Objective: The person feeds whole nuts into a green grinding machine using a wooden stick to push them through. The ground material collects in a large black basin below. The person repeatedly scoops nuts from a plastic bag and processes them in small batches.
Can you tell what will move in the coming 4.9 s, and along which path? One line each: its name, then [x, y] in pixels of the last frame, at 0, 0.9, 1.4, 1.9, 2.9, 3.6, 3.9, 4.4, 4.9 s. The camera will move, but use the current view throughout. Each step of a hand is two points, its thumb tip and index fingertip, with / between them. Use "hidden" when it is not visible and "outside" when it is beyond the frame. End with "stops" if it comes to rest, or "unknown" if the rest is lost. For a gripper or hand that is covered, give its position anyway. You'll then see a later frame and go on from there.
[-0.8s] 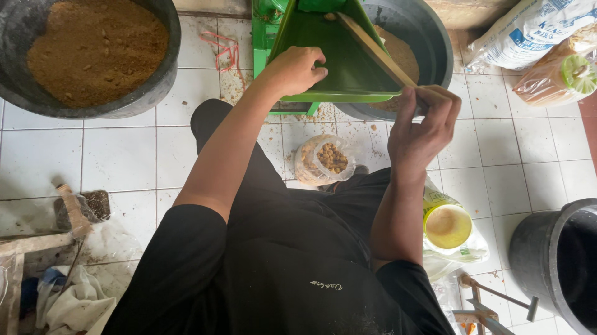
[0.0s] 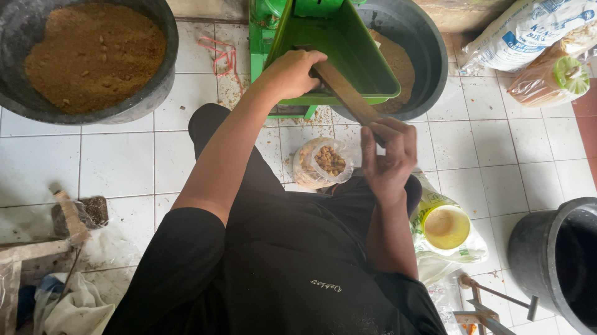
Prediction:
flat wooden stick: [347, 94] [339, 90] [335, 90] [334, 87] [332, 82] [333, 83] [331, 80] [333, 86] [332, 78]
left hand: [317, 82]/[323, 56] [320, 87]/[331, 71] [320, 86]/[328, 70] [314, 87]/[326, 68] [313, 83]/[326, 65] [314, 81]/[325, 63] [313, 79]/[326, 62] [313, 82]/[328, 64] [314, 76]/[324, 52]
right hand: [363, 127]/[374, 125] [438, 96]/[442, 89] [412, 52]/[431, 41] [356, 58]/[377, 52] [352, 53]/[373, 49] [353, 53]/[374, 50] [353, 51]/[373, 47] [353, 53]/[373, 46] [368, 77]/[370, 68]

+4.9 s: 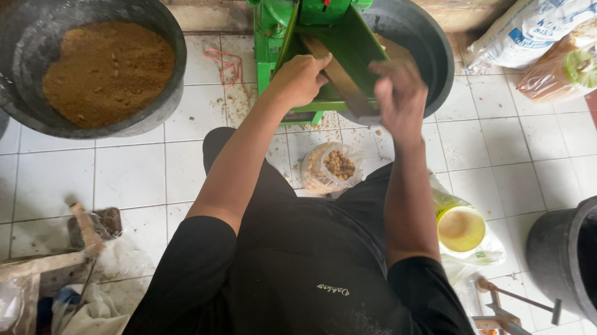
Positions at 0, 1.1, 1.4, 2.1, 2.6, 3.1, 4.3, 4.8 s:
flat wooden stick: [340, 79] [344, 74] [357, 77] [353, 79] [340, 70] [342, 72] [342, 94] [345, 93]
left hand: [321, 78]/[329, 54] [319, 80]/[323, 54] [322, 78]/[325, 57] [325, 80]/[323, 72] [324, 79]/[319, 83] [324, 80]/[315, 85] [330, 86]/[345, 70] [330, 86]/[335, 70]
right hand: [376, 77]/[377, 67] [369, 107]/[371, 100] [382, 111]/[387, 103] [388, 117]/[389, 109] [368, 111]/[370, 102] [371, 110]/[369, 104] [377, 144]/[393, 123] [334, 154]/[337, 156]

